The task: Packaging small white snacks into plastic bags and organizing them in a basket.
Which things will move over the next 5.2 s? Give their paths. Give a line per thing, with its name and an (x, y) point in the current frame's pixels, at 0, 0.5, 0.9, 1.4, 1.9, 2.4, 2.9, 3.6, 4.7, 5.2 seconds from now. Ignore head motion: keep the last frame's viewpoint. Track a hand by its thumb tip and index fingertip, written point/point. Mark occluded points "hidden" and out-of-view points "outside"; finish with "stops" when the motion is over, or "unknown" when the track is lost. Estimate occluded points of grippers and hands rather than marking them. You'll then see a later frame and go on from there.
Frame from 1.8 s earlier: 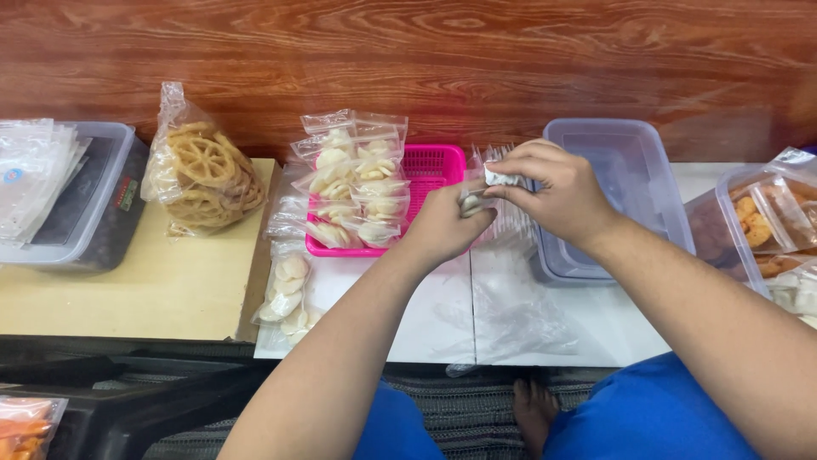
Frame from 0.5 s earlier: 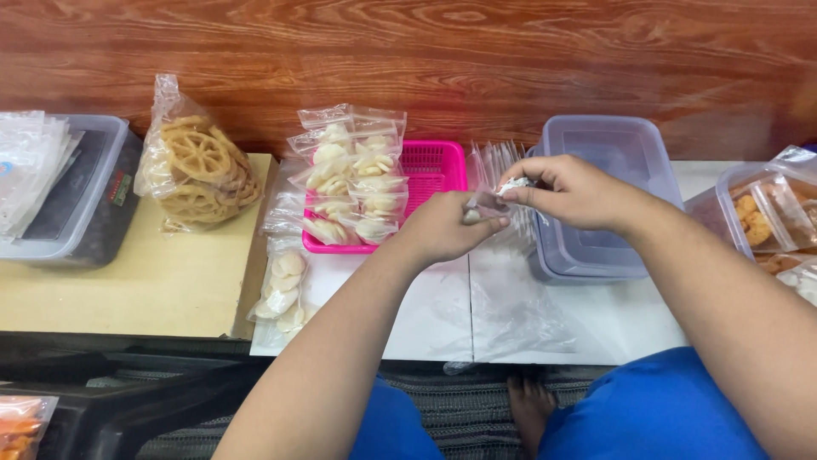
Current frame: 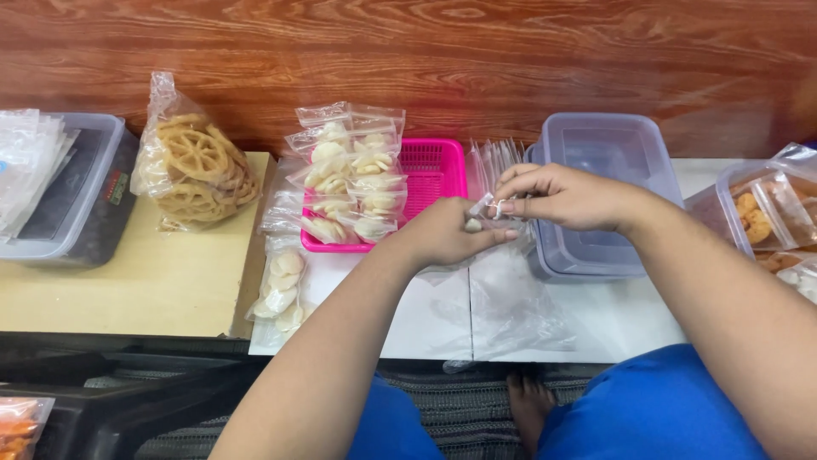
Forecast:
small zip bag of white round snacks: (472, 227) (471, 231) (461, 236) (451, 242) (462, 226) (472, 221) (482, 226) (436, 183) (460, 218) (461, 230)
small crumpled white tissue: (499, 207) (510, 207) (508, 207) (510, 187) (512, 168) (508, 137) hidden hidden hidden (502, 137)
left hand: (512, 242)/(502, 231) (513, 243)/(509, 229) (504, 237)/(492, 237) (505, 217)/(504, 217) (487, 182)/(488, 201) (474, 155)/(480, 187) (457, 143)/(493, 164) (376, 126)/(415, 109) (432, 165)/(455, 197) (432, 182)/(448, 228)
right hand: (502, 207)/(484, 209) (502, 204)/(493, 200) (495, 202)/(484, 202) (513, 210)/(502, 204) (522, 168)/(511, 147) (525, 137)/(516, 124) (503, 192)/(470, 174) (472, 215)/(439, 197) (492, 161)/(452, 143) (523, 135)/(504, 116)

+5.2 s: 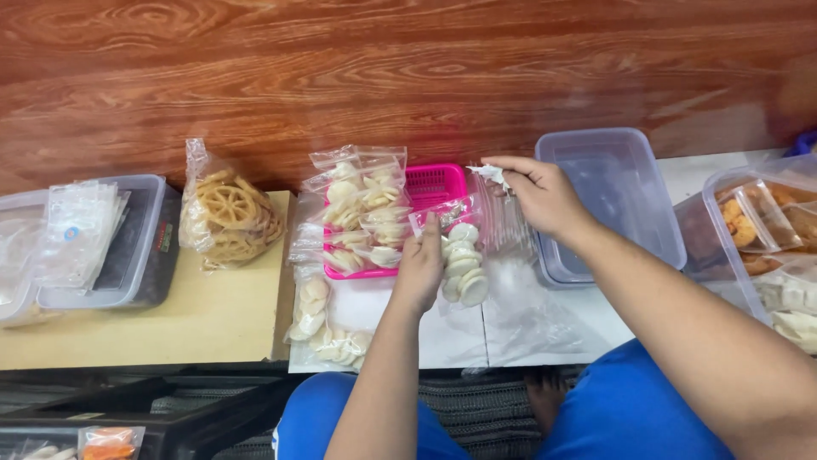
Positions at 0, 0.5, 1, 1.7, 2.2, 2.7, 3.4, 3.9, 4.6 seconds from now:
small zip bag of white round snacks: (460, 258) (457, 263) (454, 264) (453, 270) (446, 302) (445, 304) (441, 276) (456, 267) (469, 264)
small crumpled white tissue: (489, 174) (495, 205) (505, 210) (504, 209) (522, 241) (520, 237) hidden hidden hidden
left hand: (431, 219)/(449, 256) (446, 216)/(453, 254) (453, 219)/(470, 226) (451, 227)/(465, 236) (462, 228)/(463, 267) (467, 236)/(468, 274) (434, 206)/(444, 241) (430, 190)/(459, 215) (426, 208)/(457, 215)
right hand: (507, 172)/(488, 156) (471, 218)/(464, 195) (470, 217)/(461, 206) (476, 223)/(472, 218) (507, 285)/(494, 271) (507, 287)/(505, 270) (495, 231)/(494, 249) (455, 230)/(452, 214) (449, 217)/(434, 210)

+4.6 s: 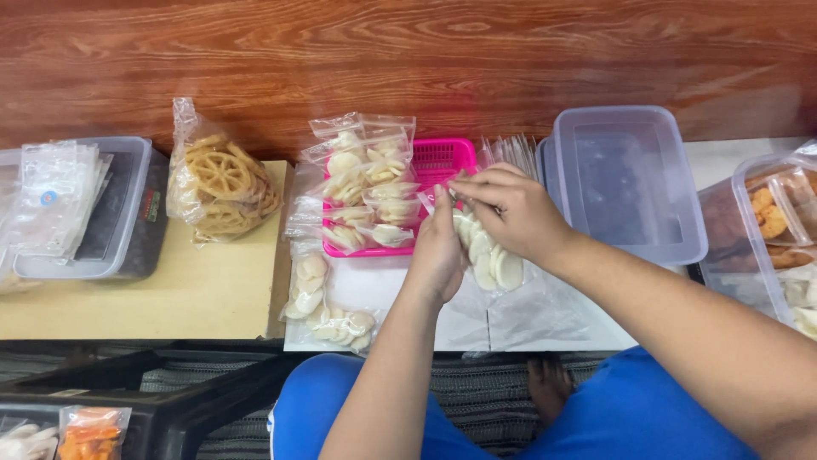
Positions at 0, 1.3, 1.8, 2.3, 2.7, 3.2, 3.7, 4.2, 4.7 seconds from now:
small zip bag of white round snacks: (488, 248) (471, 146) (439, 143) (433, 148) stops
small zip bag of white round snacks: (343, 326) (343, 326) (343, 326) (343, 326) (343, 326) (343, 326) (333, 339) (352, 359) (374, 322)
small crumpled white tissue: hidden (535, 132) (479, 133) (468, 135) (468, 140) hidden hidden hidden (411, 309)
left hand: (440, 185)/(472, 194) (422, 165)/(406, 157) (336, 181)/(319, 174) (325, 192)/(308, 186) (321, 205)/(298, 197) (312, 317)/(305, 316) (320, 352)/(311, 343) (340, 341)/(300, 352) (364, 283)/(368, 296)
right hand: (466, 196)/(450, 188) (496, 125)/(497, 129) (451, 128)/(451, 126) (448, 132)/(448, 128) (441, 149)/(464, 125) (409, 272)/(430, 278) (347, 354)/(360, 314) (383, 382)/(392, 334) (380, 366)/(413, 325)

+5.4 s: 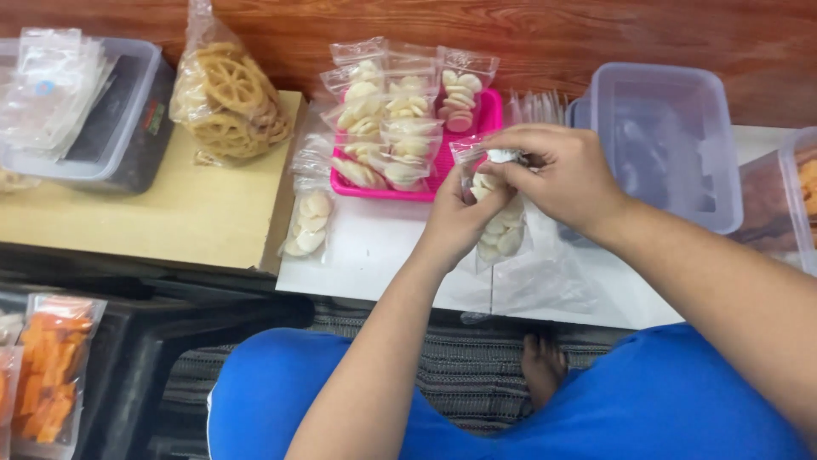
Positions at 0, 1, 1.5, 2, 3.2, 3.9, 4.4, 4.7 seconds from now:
small zip bag of white round snacks: (495, 215) (559, 197) (536, 173) (543, 176) (509, 185) (503, 178) (487, 166) (490, 164)
small crumpled white tissue: (503, 156) (560, 152) (552, 132) (569, 128) hidden hidden hidden hidden
left hand: (512, 187)/(498, 163) (588, 184)/(576, 125) (559, 175)/(551, 134) (571, 176)/(567, 142) (449, 128)/(489, 110) (426, 131)/(474, 104) (409, 134)/(454, 100) (406, 121)/(462, 92)
right hand: (486, 163)/(483, 143) (575, 159)/(564, 146) (570, 136)/(557, 124) (585, 133)/(568, 120) (529, 199)/(519, 199) (530, 182)/(518, 186) (539, 180)/(522, 178) (542, 164)/(524, 159)

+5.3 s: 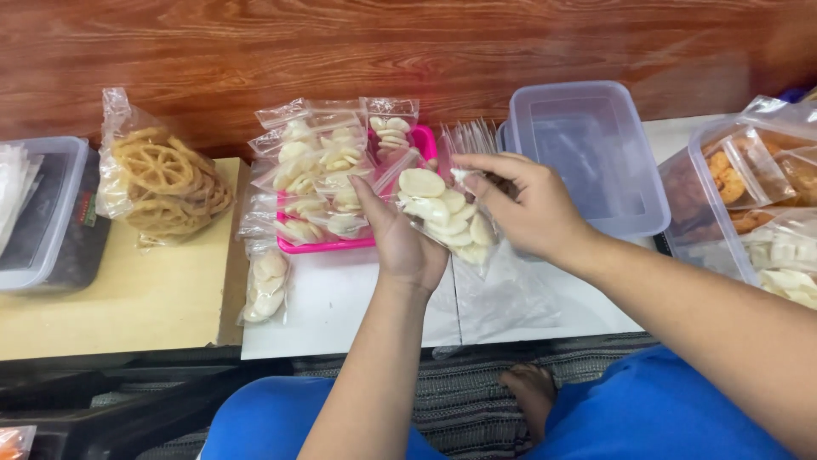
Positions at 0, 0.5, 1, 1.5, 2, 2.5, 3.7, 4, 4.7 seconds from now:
small zip bag of white round snacks: (440, 210) (438, 207) (458, 216) (473, 215) (464, 221) (449, 205) (423, 193) (427, 197) (412, 197)
small crumpled white tissue: (463, 178) (436, 190) (449, 182) (486, 183) (491, 171) (496, 161) hidden hidden hidden
left hand: (348, 173)/(429, 147) (373, 180)/(422, 154) (474, 192)/(430, 153) (517, 240)/(466, 162) (508, 236)/(456, 166) (500, 218)/(424, 156) (381, 167)/(412, 164) (387, 175)/(418, 174) (363, 177)/(402, 165)
right hand: (469, 178)/(457, 161) (468, 205)/(439, 198) (460, 195)/(451, 175) (484, 198)/(474, 179) (467, 197)/(462, 200) (500, 165)/(487, 144) (445, 239)/(415, 220) (456, 227)/(421, 206) (458, 230)/(419, 207)

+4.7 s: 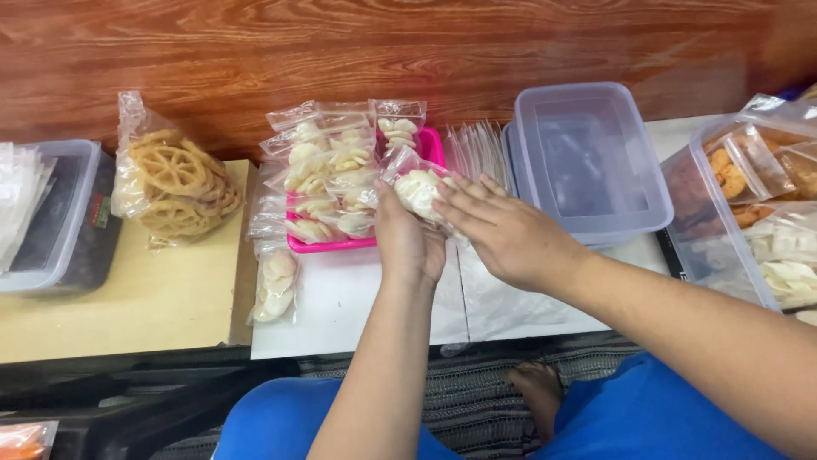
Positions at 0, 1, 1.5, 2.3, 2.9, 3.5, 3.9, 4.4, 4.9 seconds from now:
small zip bag of white round snacks: (424, 195) (445, 201) (460, 204) (449, 206) (493, 231) (466, 197) (415, 185) (398, 184) (411, 179)
small crumpled white tissue: hidden hidden (480, 202) hidden hidden hidden hidden hidden (489, 188)
left hand: (375, 177)/(412, 167) (384, 170)/(425, 157) (397, 171)/(426, 165) (392, 178)/(426, 172) (443, 183)/(477, 190) (421, 193)/(463, 182) (338, 172)/(389, 141) (316, 177)/(367, 145) (332, 177)/(367, 156)
right hand: (470, 226)/(432, 204) (488, 207)/(442, 191) (500, 189)/(474, 187) (485, 203)/(462, 203) (492, 173)/(475, 173) (451, 205)/(440, 206) (455, 235)/(444, 236) (451, 230)/(444, 229) (499, 176)/(478, 173)

